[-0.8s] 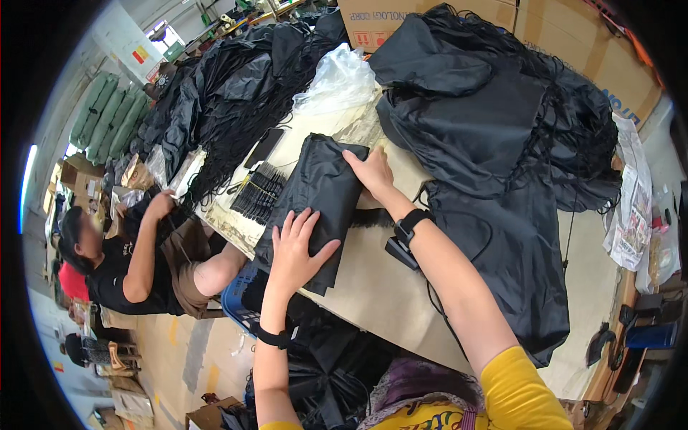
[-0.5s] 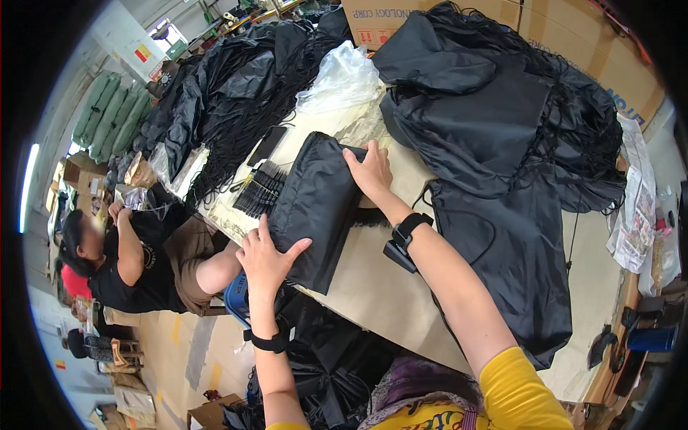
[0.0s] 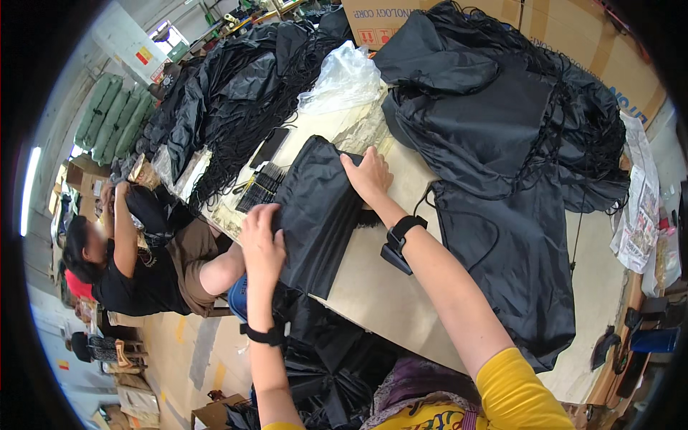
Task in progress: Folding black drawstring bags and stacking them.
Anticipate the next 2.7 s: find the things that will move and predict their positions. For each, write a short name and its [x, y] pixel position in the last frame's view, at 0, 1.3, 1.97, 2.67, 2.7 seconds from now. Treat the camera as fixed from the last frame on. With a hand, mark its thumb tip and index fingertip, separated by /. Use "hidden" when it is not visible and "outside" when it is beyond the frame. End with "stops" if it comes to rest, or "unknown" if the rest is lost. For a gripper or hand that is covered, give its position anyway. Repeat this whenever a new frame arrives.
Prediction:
folded black drawstring bag: [312, 206] [309, 215] [316, 217] [330, 306] [330, 306]
left hand: [298, 233]/[279, 211] [309, 242]/[304, 228] [310, 239]/[302, 216] unknown
right hand: [343, 158]/[367, 154] [308, 189]/[309, 159] [324, 197]/[324, 167] [538, 351]/[554, 317] [536, 356]/[552, 321]

